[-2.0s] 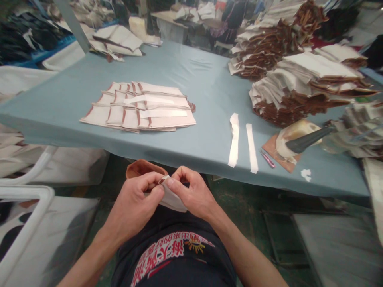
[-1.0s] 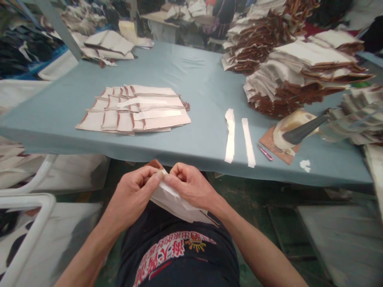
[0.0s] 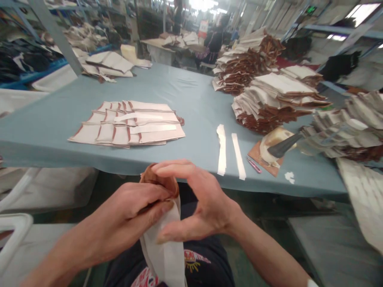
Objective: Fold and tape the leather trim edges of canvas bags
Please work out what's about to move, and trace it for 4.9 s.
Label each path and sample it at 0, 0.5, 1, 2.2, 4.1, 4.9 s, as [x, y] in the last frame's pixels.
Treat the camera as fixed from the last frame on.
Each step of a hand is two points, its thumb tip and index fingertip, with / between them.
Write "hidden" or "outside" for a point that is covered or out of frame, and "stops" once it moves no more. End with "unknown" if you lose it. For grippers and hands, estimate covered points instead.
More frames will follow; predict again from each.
cream canvas bag with brown leather trim: [160, 235] [161, 230] [168, 223] [154, 240] [159, 222] [169, 236]
white fabric strap: [174, 251] [160, 252] [165, 242] [173, 253] hidden hidden
left hand: [170, 201]/[168, 216] [158, 207]/[154, 219] [152, 205]/[156, 221] [157, 213]/[140, 238] [198, 268]/outside [166, 273]/outside
right hand: [153, 231]/[155, 182] [147, 220]/[175, 213] [168, 185]/[179, 212] [167, 216]/[175, 227] outside/[204, 235] [191, 247]/[202, 234]

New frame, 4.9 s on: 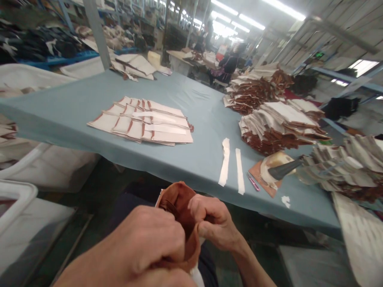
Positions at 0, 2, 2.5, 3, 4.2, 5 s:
cream canvas bag with brown leather trim: [178, 223] [152, 193] outside hidden hidden hidden
cream canvas bag with brown leather trim: [114, 114] [114, 114] [114, 114] [114, 114] [110, 119] [117, 134]
left hand: [180, 249]/[159, 269] [125, 198]/[133, 194] outside [134, 131]/[134, 137] [115, 122]/[113, 129] [123, 133]/[121, 142]
right hand: [200, 235]/[205, 230] [167, 166]/[173, 180] unknown

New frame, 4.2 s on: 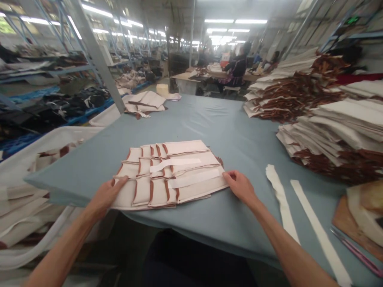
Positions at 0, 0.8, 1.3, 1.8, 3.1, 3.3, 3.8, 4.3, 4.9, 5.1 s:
cream canvas bag with brown leather trim: [127, 174] [136, 196] [134, 240] outside outside outside outside outside outside outside
left hand: [132, 177]/[131, 183] [140, 198]/[139, 206] unknown
right hand: [225, 172]/[227, 176] [159, 193]/[162, 191] [156, 193]/[161, 188] outside outside outside unknown

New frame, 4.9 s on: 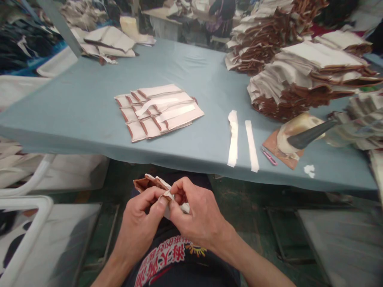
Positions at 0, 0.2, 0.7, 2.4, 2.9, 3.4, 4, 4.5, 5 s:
cream canvas bag with brown leather trim: [171, 203] [170, 207] [162, 207] hidden hidden hidden [181, 216] [182, 236] [185, 233]
white fabric strap: [157, 100] [157, 100] [157, 100] [157, 100] [148, 107] [170, 87] [202, 162] [178, 201] [179, 203]
left hand: [164, 197]/[169, 207] [161, 200]/[167, 208] [157, 200]/[162, 206] unknown
right hand: [171, 204]/[172, 200] [173, 209]/[172, 208] [169, 211]/[166, 208] [179, 113]/[179, 118] [152, 104]/[148, 104] [157, 72]/[158, 92] [208, 145]/[202, 162] [223, 174]/[225, 168] [179, 202]/[174, 203]

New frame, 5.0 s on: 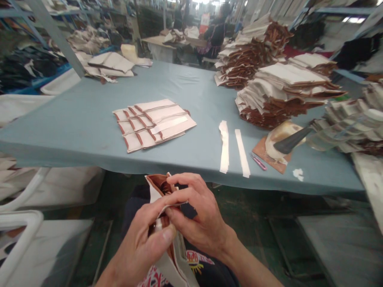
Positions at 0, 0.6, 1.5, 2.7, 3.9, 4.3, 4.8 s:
cream canvas bag with brown leather trim: [174, 235] [167, 236] [172, 208] [162, 221] [158, 218] [155, 239] [161, 240]
white fabric strap: [169, 207] [178, 202] [162, 212] [160, 204] [169, 223] [169, 251] [172, 255]
left hand: [174, 221]/[182, 202] [156, 226]/[149, 235] [156, 200]/[168, 198] [152, 203]/[165, 203] [149, 206]/[158, 218] [148, 217]/[147, 240] [159, 211]/[162, 229]
right hand: [168, 205]/[162, 205] [174, 191]/[175, 200] [162, 204]/[165, 214] [159, 194]/[162, 203] [143, 208]/[161, 205] [151, 220]/[158, 217] [168, 198]/[166, 196]

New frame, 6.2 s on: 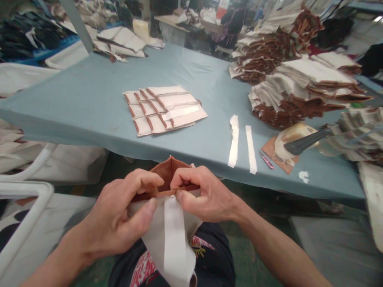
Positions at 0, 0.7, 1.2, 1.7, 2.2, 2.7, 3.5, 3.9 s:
cream canvas bag with brown leather trim: [168, 223] [171, 230] [180, 216] [189, 223] [188, 219] [159, 220] [170, 224] [177, 235]
white fabric strap: [175, 243] [155, 243] [172, 233] [171, 233] [176, 234] [129, 242] [135, 247] [135, 264]
left hand: [151, 194]/[160, 193] [171, 180]/[165, 197] unknown
right hand: [181, 198]/[180, 200] [168, 208]/[169, 212] [180, 183]/[184, 190] [184, 190]/[197, 202] [187, 195]/[191, 204] [184, 187]/[184, 194] [186, 185]/[187, 193] [168, 205]/[185, 198]

